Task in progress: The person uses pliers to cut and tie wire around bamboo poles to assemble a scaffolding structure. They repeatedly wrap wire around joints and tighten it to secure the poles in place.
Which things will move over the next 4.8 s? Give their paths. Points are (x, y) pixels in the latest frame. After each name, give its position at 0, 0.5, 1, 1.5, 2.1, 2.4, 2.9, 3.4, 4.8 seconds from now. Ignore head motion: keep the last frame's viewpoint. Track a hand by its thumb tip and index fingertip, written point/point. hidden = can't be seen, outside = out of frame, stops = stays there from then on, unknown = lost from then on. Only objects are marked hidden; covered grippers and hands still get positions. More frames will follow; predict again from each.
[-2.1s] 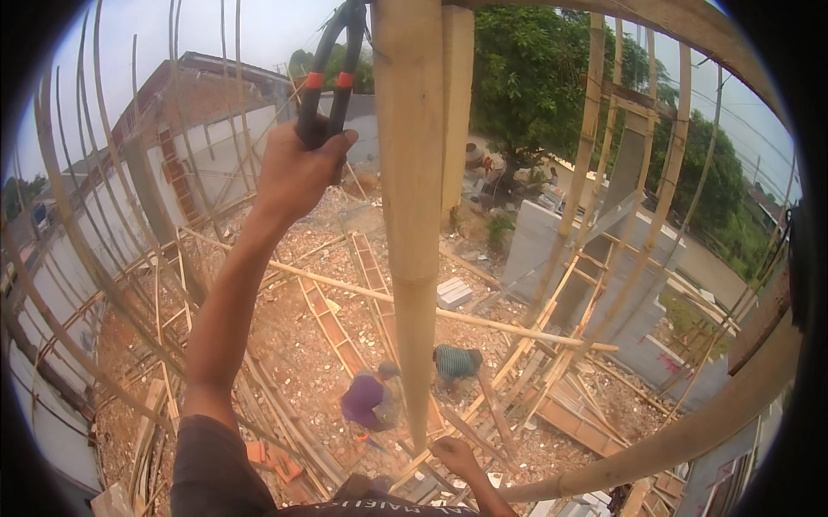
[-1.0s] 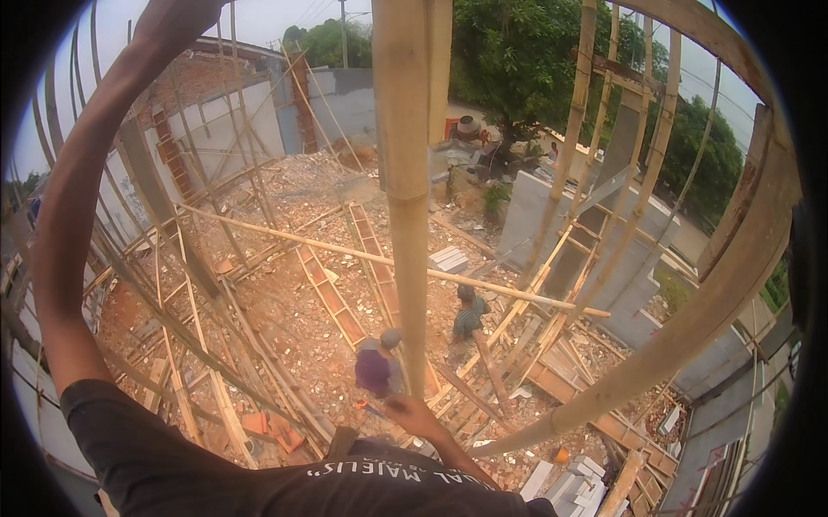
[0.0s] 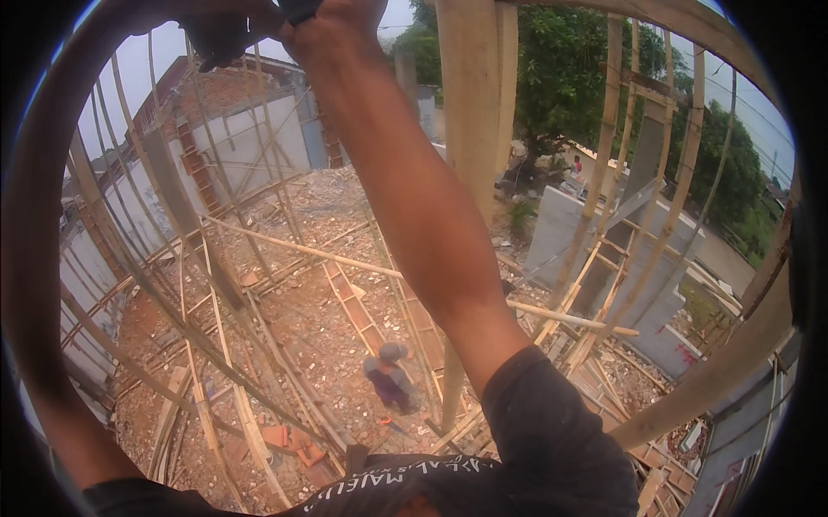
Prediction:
black pliers with orange bands: (295, 8) (350, 29) (399, 55) (407, 60) (412, 61) (401, 61) (351, 37) (295, 18) (404, 44)
thin dark piece of tie wire: hidden hidden (406, 10) (405, 17) outside outside hidden hidden hidden
left hand: (275, 40)/(262, 20) (331, 81)/(316, 84) (418, 123)/(401, 128) (427, 101)/(417, 121) (439, 108)/(428, 124) (419, 116)/(408, 129) (254, 9)/(253, 2) (291, 10)/outside (412, 93)/(398, 110)
right hand: outside (398, 6)/(356, 4) (444, 372)/(438, 376) (497, 406)/(491, 411) (485, 393)/(481, 399) (453, 405)/(449, 409) (423, 414)/(421, 414) (413, 300)/(411, 287) (425, 292)/(419, 286)

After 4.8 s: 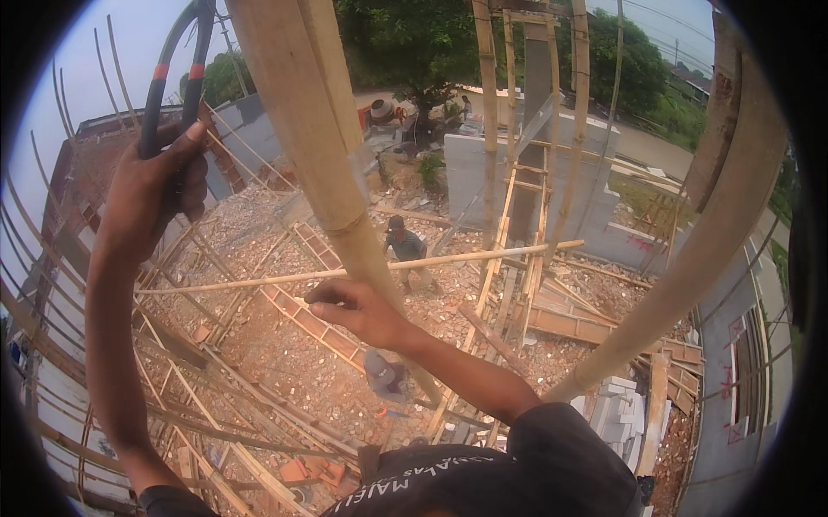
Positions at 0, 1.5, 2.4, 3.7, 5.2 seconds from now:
black pliers with orange bands: (179, 72) (184, 80) (110, 66) (119, 84) (128, 92)
left hand: (201, 121)/(198, 144) (206, 133)/(191, 148) (66, 107)/(73, 74) (127, 146)/(106, 159) (138, 141)/(123, 171)
right hand: (314, 309)/(309, 303) (415, 400)/(417, 392) (80, 115)/(96, 119) (162, 182)/(153, 187) (138, 51)/(110, 74)

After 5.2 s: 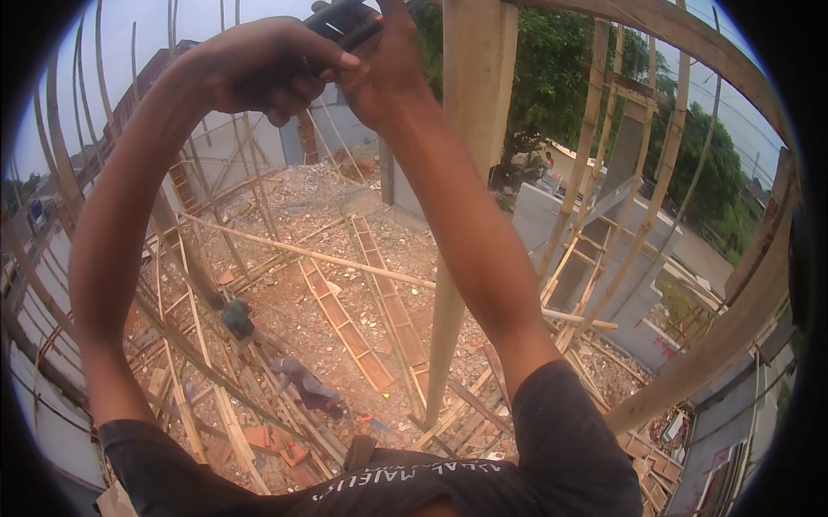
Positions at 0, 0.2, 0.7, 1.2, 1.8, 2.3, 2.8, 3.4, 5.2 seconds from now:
black pliers with orange bands: (356, 18) (362, 14) (346, 4) (343, 19) (385, 27) (400, 33) (412, 105) (462, 397) (507, 459)
left hand: (356, 63)/(321, 80) (340, 78)/(319, 77) (275, 19)/outside (345, 75)/(320, 77) (351, 74)/(329, 67) (371, 98)/(346, 83) (413, 151)/(398, 146) (461, 433)/(459, 436) (481, 478)/(488, 476)
right hand: outside (411, 51)/(368, 58) (376, 16)/(351, 27) outside (394, 120)/(380, 123) (413, 77)/(407, 72) (486, 140)/(476, 133) (460, 414)/(449, 404) (511, 455)/(503, 456)

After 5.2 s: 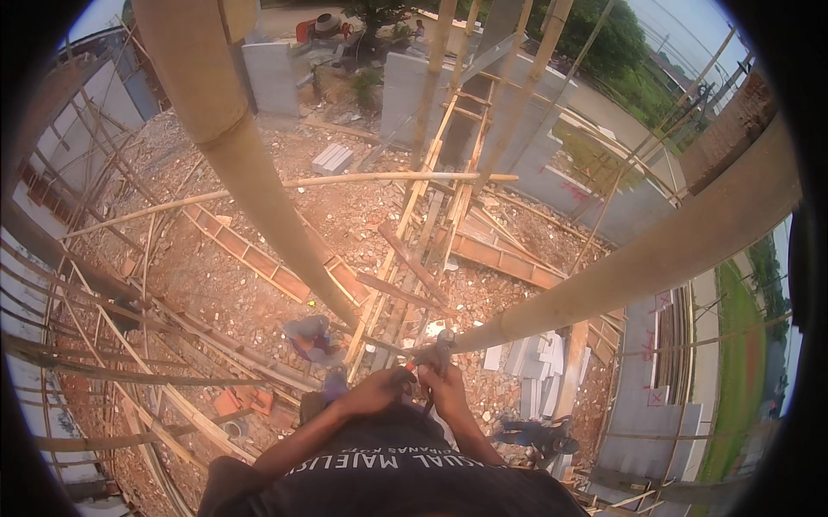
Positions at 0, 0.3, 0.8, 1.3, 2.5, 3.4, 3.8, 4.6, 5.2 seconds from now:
black pliers with orange bands: (424, 362) (400, 350) (340, 346) (324, 347) (456, 365) (470, 378) (423, 382) hidden hidden
left hand: (406, 388)/(414, 382) (390, 370)/(395, 358) (343, 392)/(340, 390) (357, 392)/(356, 388) (409, 396)/(414, 395) (419, 361)/(416, 371) (413, 357)/(419, 373) (293, 362)/(298, 375) (321, 385)/(326, 387)
right hand: (424, 362)/(416, 362) (387, 347)/(388, 348) (321, 343)/(314, 334) (318, 343)/(311, 324) (476, 382)/(482, 351) (493, 405)/(501, 372) (425, 415)/(428, 391) (357, 367)/(359, 366) (328, 379)/(333, 388)

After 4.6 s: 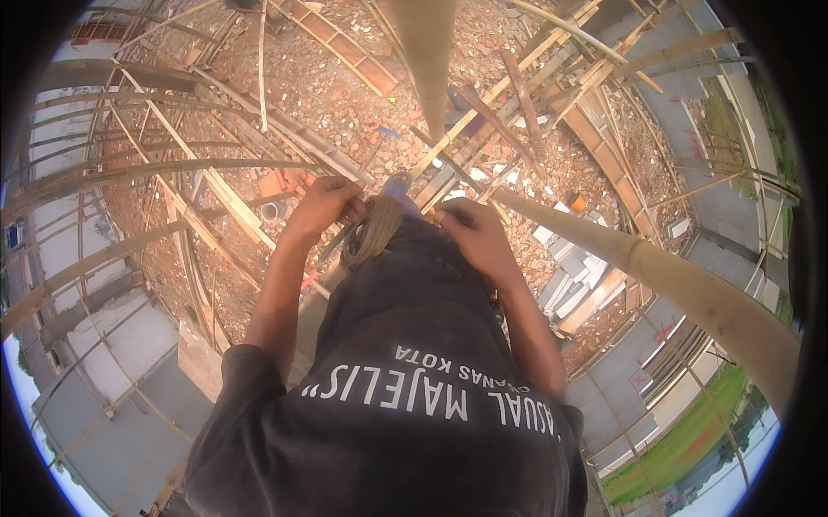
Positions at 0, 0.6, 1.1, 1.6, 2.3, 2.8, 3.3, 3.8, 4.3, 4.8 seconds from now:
left hand: (361, 179)/(361, 197) (387, 221)/(391, 222) (383, 230)/(387, 222) (381, 228)/(387, 218) (380, 225)/(384, 217) (376, 223)/(382, 214) (375, 223)/(379, 215) (374, 226)/(379, 218) (377, 237)/(383, 221) (376, 242)/(383, 227)
right hand: (444, 218)/(444, 215) (397, 212)/(398, 224) (398, 213)/(398, 222) (400, 210)/(400, 218) (402, 210)/(400, 214) (398, 209)/(399, 214) (399, 212)/(401, 216) (397, 217)/(394, 220) (389, 228)/(390, 227) (387, 227)/(387, 231)

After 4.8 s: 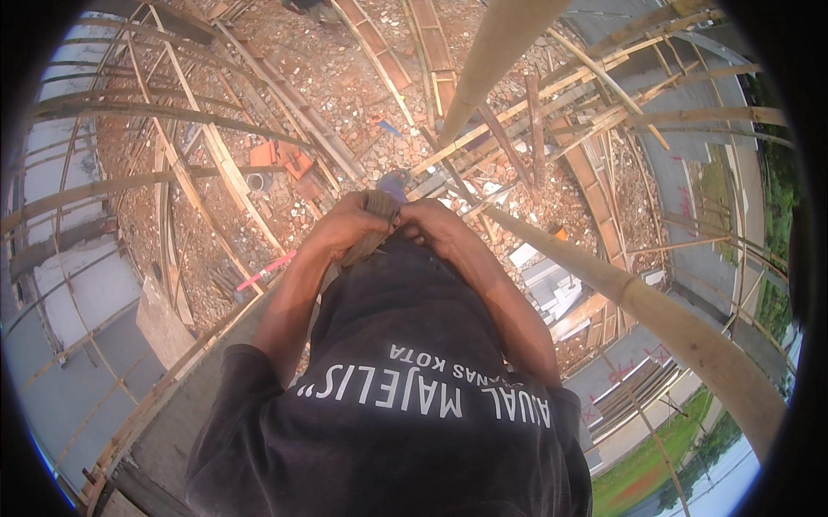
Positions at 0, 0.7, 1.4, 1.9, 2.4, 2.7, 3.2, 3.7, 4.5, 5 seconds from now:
coil of tie wire: (370, 226) (371, 223) (372, 222) (372, 223) (374, 225) (380, 226) (395, 244) (409, 245) (382, 218) (361, 220)
left hand: (390, 228)/(397, 214) (390, 221)/(394, 209) (392, 219)/(398, 208) (389, 221)/(395, 208) (393, 221)/(394, 207) (398, 227)/(396, 212) (414, 241)/(414, 226) (424, 253)/(422, 233) (402, 224)/(401, 203) (386, 217)/(388, 209)
right hand: (399, 216)/(398, 220) (401, 215)/(402, 217) (401, 213)/(401, 216) (402, 214)/(403, 218) (402, 217)/(402, 219) (404, 220)/(405, 222) (417, 235)/(418, 235) (430, 246)/(436, 245) (415, 220)/(416, 213) (399, 212)/(398, 211)

